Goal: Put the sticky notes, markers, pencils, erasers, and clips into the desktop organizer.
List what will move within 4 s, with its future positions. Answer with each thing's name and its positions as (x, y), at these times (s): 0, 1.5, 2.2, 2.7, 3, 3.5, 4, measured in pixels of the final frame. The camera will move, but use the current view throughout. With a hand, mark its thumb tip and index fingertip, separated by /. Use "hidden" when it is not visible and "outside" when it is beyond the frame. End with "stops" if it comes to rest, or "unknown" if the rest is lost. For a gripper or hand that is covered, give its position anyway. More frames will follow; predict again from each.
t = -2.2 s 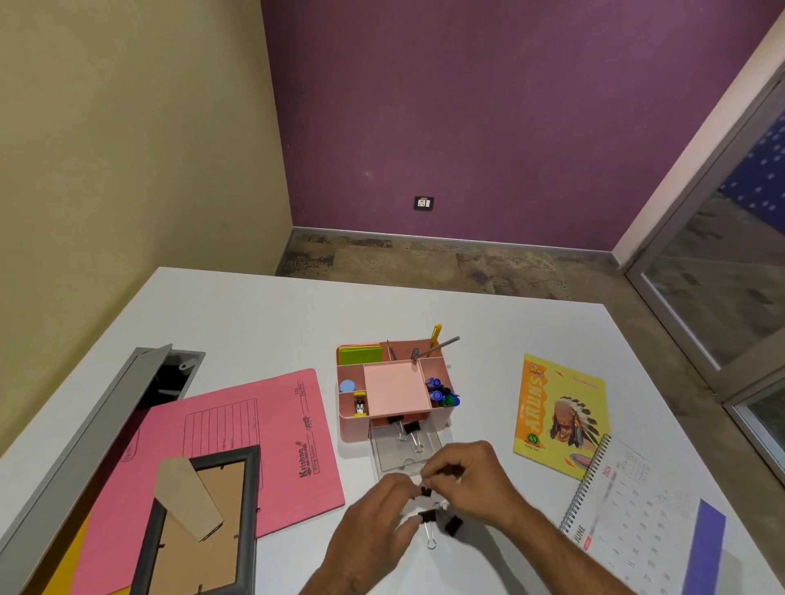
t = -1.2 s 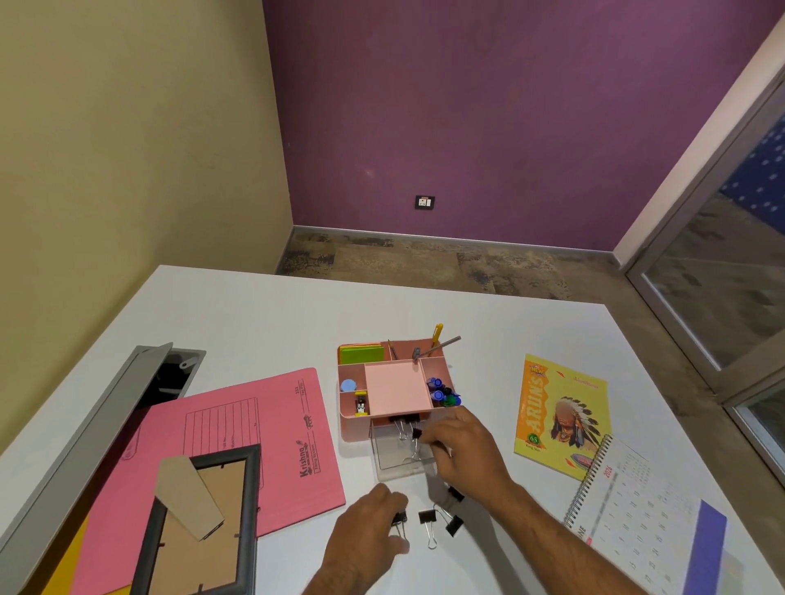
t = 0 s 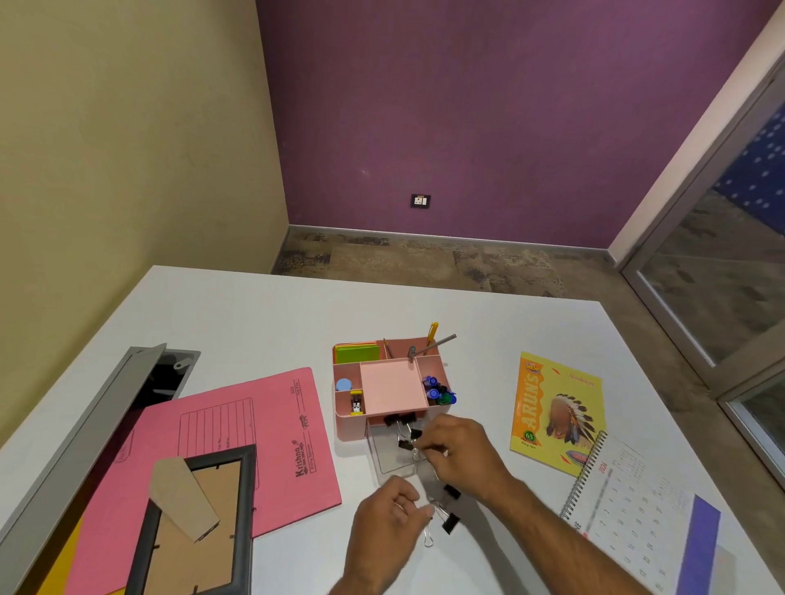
black binder clip: (427, 530) (416, 474) hidden hidden hidden hidden hidden
black binder clip: (451, 492) (451, 492) (453, 493) (454, 491) (444, 466) hidden hidden
left hand: (432, 510)/(418, 503) (429, 480)/(419, 472) (383, 481)/(389, 466) (429, 462)/(425, 444) (441, 464)/(440, 456) (392, 467)/(403, 455) (395, 479)/(404, 469)
right hand: (422, 449)/(411, 442) (436, 465)/(430, 462) (462, 494)/(452, 484) (457, 498)/(463, 490) (436, 480)/(449, 472) (444, 534)/(453, 516) (452, 534)/(451, 517)

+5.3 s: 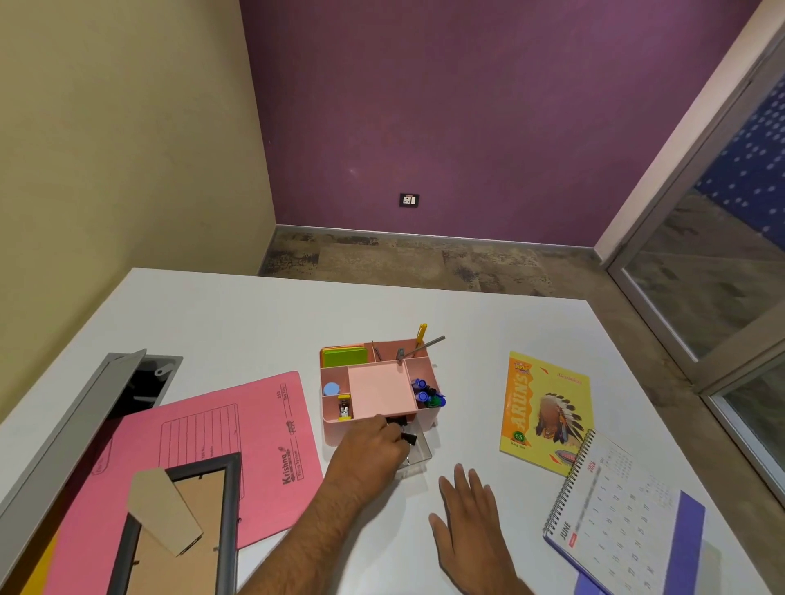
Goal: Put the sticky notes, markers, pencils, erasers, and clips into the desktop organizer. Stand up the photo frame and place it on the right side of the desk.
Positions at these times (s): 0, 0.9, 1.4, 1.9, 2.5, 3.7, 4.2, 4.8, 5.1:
pink desktop organizer: (380, 388) (380, 388) (381, 389) (379, 388) (387, 353) (386, 309) stops
clear plastic organizer drawer: (415, 449) (388, 448) (378, 428) (375, 421) (385, 381) (382, 338) stops
left hand: (377, 480)/(388, 468) (385, 497)/(322, 399) (359, 432)/(323, 391) (347, 409)/(327, 391) (333, 357)/(334, 345) (347, 308)/(337, 305) (343, 376)/(315, 345) (247, 519)/(206, 473) (178, 564)/(127, 527)
right hand: (435, 517)/(442, 504) (400, 477)/(435, 399) (401, 428)/(436, 397) (403, 419)/(430, 389) (411, 392)/(435, 361) (403, 340)/(426, 318) (384, 377)/(414, 351) (279, 557)/(320, 475) outside/(262, 523)

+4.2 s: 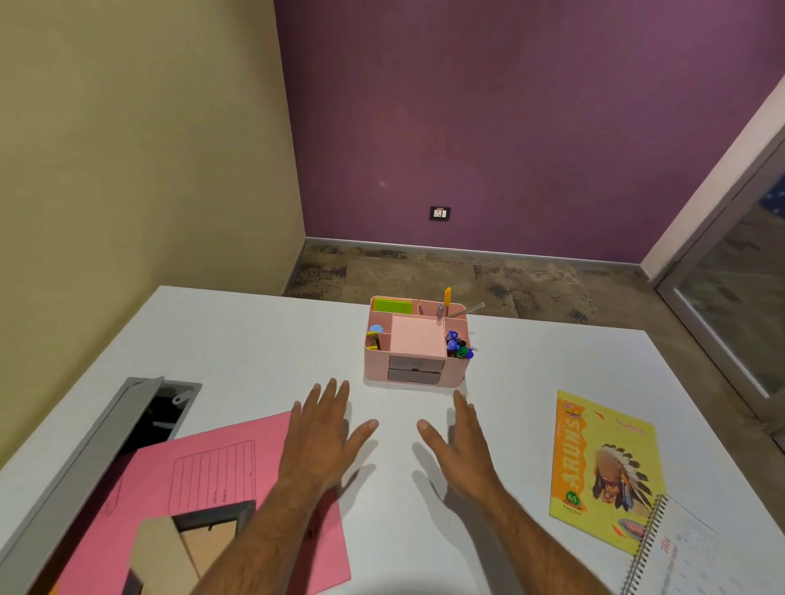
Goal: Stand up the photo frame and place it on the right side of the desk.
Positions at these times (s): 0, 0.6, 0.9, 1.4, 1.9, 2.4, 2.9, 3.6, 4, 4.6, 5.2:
black photo frame: (202, 552) (202, 552) (202, 552) (211, 580) (306, 543) outside outside (623, 529) (704, 397) (668, 346) (667, 337)
left hand: (371, 422)/(341, 381) outside/(216, 531) outside/(127, 592) outside outside (349, 577)/(349, 567) (391, 579)/(391, 577) (527, 521)/(514, 506) (585, 471)/(553, 430) (576, 455)/(551, 413) (577, 454)/(551, 413)
right hand: (417, 424)/(451, 391) outside/(342, 545) outside outside outside/(320, 590) outside outside (669, 550)/(662, 533) (737, 404)/(715, 397) (679, 353)/(677, 349) (680, 348)/(678, 343)

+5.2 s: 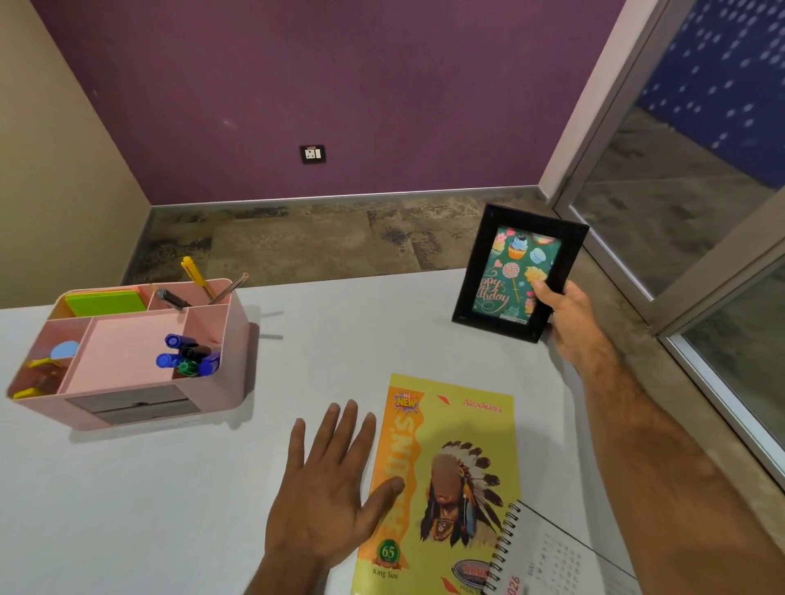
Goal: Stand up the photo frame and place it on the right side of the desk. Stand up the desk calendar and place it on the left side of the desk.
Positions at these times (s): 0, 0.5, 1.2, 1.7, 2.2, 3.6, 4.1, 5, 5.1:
spiral desk calendar: (552, 558) (552, 558) outside outside (464, 582) (200, 588) outside outside outside
left hand: (394, 478)/(369, 416) (384, 462)/(362, 406) outside outside outside outside outside outside outside
right hand: (536, 286)/(536, 278) (595, 358)/(618, 338) outside outside outside outside outside outside outside

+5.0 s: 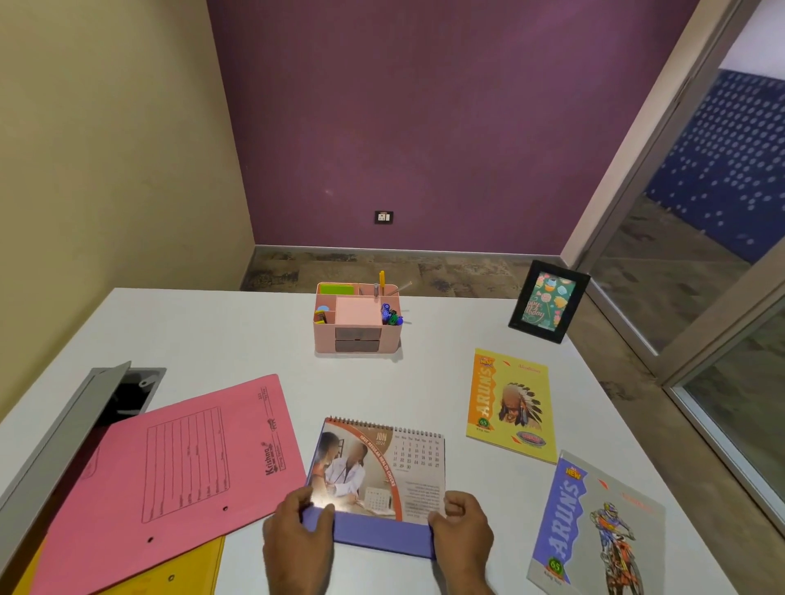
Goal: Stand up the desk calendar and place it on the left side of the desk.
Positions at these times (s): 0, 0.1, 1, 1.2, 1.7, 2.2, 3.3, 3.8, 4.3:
spiral desk calendar: (378, 485) (378, 484) (388, 463) (391, 461) (393, 480) (368, 428) (275, 273) (137, 275) (142, 294)
left hand: (333, 507)/(316, 493) (324, 499)/(297, 491) (329, 516)/(319, 477) (340, 507)/(327, 483) (344, 506)/(331, 477) (307, 455)/(296, 429) (223, 316)/(213, 310) (101, 313)/(87, 309) (112, 329)/(100, 329)
right hand: (431, 517)/(444, 502) (428, 512)/(450, 499) (452, 502)/(458, 483) (456, 498)/(460, 477) (450, 505)/(446, 492) (414, 434)/(416, 427) (341, 294)/(333, 276) (203, 288)/(195, 277) (204, 305)/(195, 292)

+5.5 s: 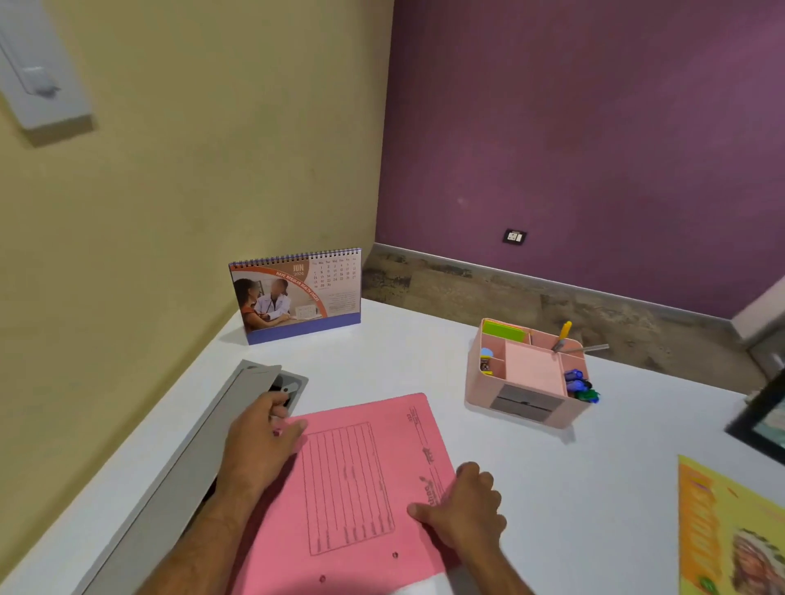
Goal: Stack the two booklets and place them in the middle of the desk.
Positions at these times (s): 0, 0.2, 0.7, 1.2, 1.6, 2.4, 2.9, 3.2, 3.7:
pink file folder: (347, 493) (366, 515) (380, 582) (385, 570) (368, 572) stops
yellow Aruns booklet: (736, 534) (736, 534) (736, 534) (758, 567) (718, 582) outside outside outside outside
left hand: (305, 421)/(288, 395) (353, 517)/(339, 477) outside outside/(412, 564) outside outside outside outside outside
right hand: (406, 506)/(457, 480) (430, 555)/(486, 523) outside outside outside outside outside outside outside

